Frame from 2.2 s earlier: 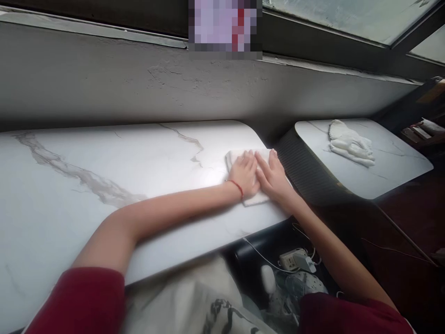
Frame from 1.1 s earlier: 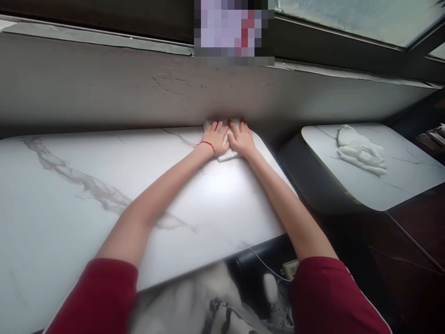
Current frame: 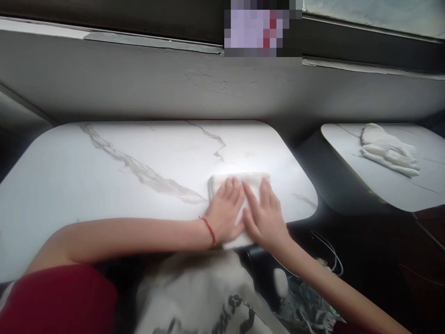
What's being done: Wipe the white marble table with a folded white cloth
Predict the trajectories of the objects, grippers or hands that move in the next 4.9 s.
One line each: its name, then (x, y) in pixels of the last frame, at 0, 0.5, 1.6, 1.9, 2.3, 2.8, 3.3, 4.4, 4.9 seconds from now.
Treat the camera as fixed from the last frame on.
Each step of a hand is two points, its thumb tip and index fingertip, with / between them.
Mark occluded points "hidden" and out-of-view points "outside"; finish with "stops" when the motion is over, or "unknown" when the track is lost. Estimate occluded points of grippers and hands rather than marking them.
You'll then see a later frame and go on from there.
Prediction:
folded white cloth: (240, 206) (212, 164) (195, 135) (196, 135) (193, 148) (177, 213) (148, 214) (123, 141) (109, 139)
left hand: (243, 217)/(241, 187) (214, 168)/(212, 148) (191, 133)/(194, 122) (191, 137)/(194, 124) (185, 153)/(189, 137) (160, 215)/(168, 191) (127, 215)/(134, 189) (112, 140)/(118, 128) (93, 135)/(102, 129)
right hand: (243, 208)/(246, 182) (215, 163)/(213, 145) (193, 128)/(198, 120) (194, 129)/(199, 120) (189, 145)/(194, 145) (168, 213)/(172, 207) (131, 231)/(124, 204) (111, 148)/(106, 134) (90, 144)/(89, 134)

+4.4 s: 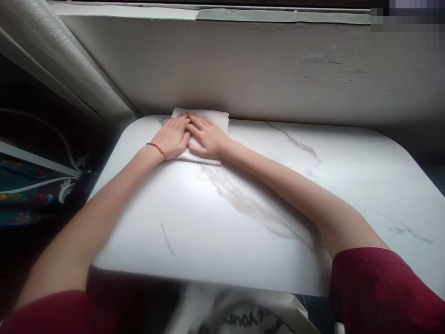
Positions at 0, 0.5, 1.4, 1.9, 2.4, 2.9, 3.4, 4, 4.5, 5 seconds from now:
folded white cloth: (197, 135) (182, 132) (161, 208) (139, 216) (154, 149) (168, 128) (174, 155) (208, 215) (227, 156) (241, 133)
left hand: (188, 134)/(192, 121) (170, 127)/(176, 120) (144, 210)/(152, 184) (115, 217)/(128, 190) (142, 147)/(148, 130) (157, 125)/(164, 115) (162, 158)/(167, 140) (192, 225)/(204, 194) (217, 162)/(218, 141) (235, 135)/(232, 121)
right hand: (186, 143)/(182, 127) (168, 137)/(166, 125) (144, 224)/(141, 196) (114, 232)/(117, 205) (140, 157)/(140, 142) (156, 135)/(155, 120) (162, 168)/(159, 146) (196, 241)/(190, 205) (222, 173)/(213, 154) (237, 144)/(229, 127)

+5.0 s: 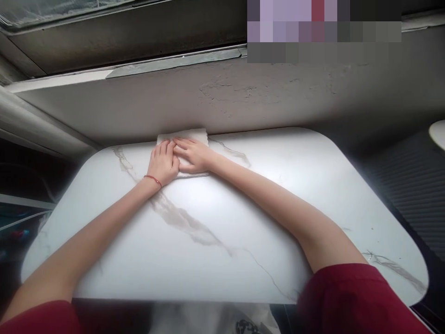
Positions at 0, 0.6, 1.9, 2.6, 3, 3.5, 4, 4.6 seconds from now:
folded white cloth: (183, 153) (187, 150) (217, 228) (215, 150) (215, 149) (217, 152) (240, 205) (304, 244)
left hand: (175, 156)/(175, 144) (180, 149)/(178, 139) (218, 227)/(212, 202) (217, 149)/(213, 143) (216, 149)/(213, 145) (215, 153)/(212, 146) (241, 205)/(243, 200) (304, 245)/(304, 220)
right hand: (177, 164)/(170, 150) (183, 155)/(174, 145) (220, 243)/(197, 219) (213, 155)/(204, 147) (213, 154)/(205, 146) (219, 159)/(208, 147) (244, 216)/(226, 189) (312, 265)/(289, 227)

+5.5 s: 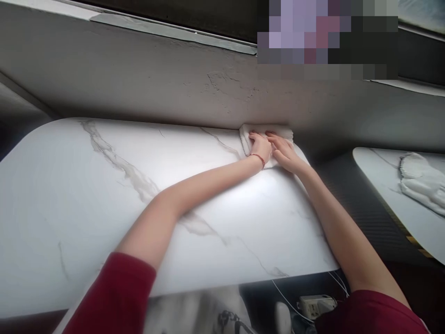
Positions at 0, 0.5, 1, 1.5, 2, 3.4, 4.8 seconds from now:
folded white cloth: (268, 146) (271, 149) (317, 214) (268, 216) (248, 154) (233, 199) (183, 141)
right hand: (273, 152)/(262, 141) (277, 154)/(265, 143) (320, 228)/(310, 204) (275, 230)/(268, 203) (248, 162)/(241, 147) (230, 210)/(226, 184) (182, 146)/(177, 134)

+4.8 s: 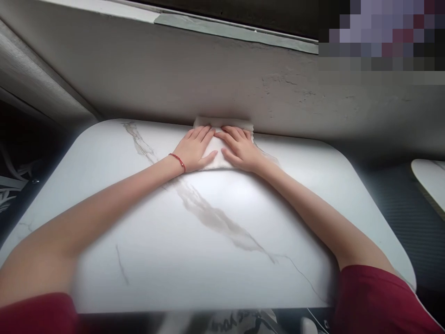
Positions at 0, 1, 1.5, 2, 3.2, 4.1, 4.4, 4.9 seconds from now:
folded white cloth: (222, 144) (226, 144) (210, 195) (170, 229) (128, 139) (75, 252) (93, 231) (146, 159)
left hand: (216, 152)/(215, 131) (216, 153)/(215, 133) (201, 206)/(196, 177) (157, 236)/(156, 199) (117, 140)/(115, 124) (54, 261)/(51, 225) (73, 237)/(78, 199) (140, 163)/(133, 143)
right hand: (223, 149)/(215, 135) (227, 157)/(215, 136) (212, 216)/(197, 183) (159, 258)/(152, 217) (116, 152)/(112, 129) (51, 282)/(54, 232) (71, 257)/(71, 216) (143, 177)/(134, 153)

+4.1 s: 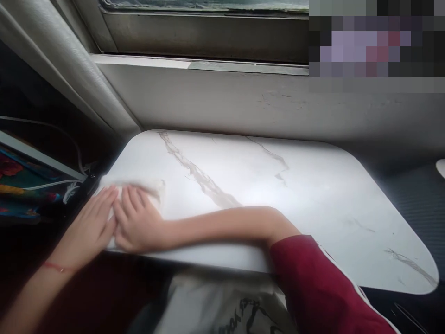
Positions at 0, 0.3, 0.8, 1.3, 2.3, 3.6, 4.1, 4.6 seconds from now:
folded white cloth: (129, 212) (139, 200) (175, 156) (197, 141) (212, 214) (242, 157) (249, 148) (249, 147)
left hand: (116, 216)/(121, 188) (127, 202)/(134, 175) (170, 158)/(166, 144) (194, 141)/(191, 130) (206, 216)/(201, 195) (243, 167)/(244, 146) (251, 156)/(250, 137) (250, 155)/(250, 136)
right hand: (115, 228)/(118, 196) (126, 215)/(127, 188) (172, 168)/(166, 151) (196, 149)/(192, 135) (211, 236)/(203, 204) (238, 175)/(232, 157) (245, 163)/(239, 147) (246, 161)/(239, 146)

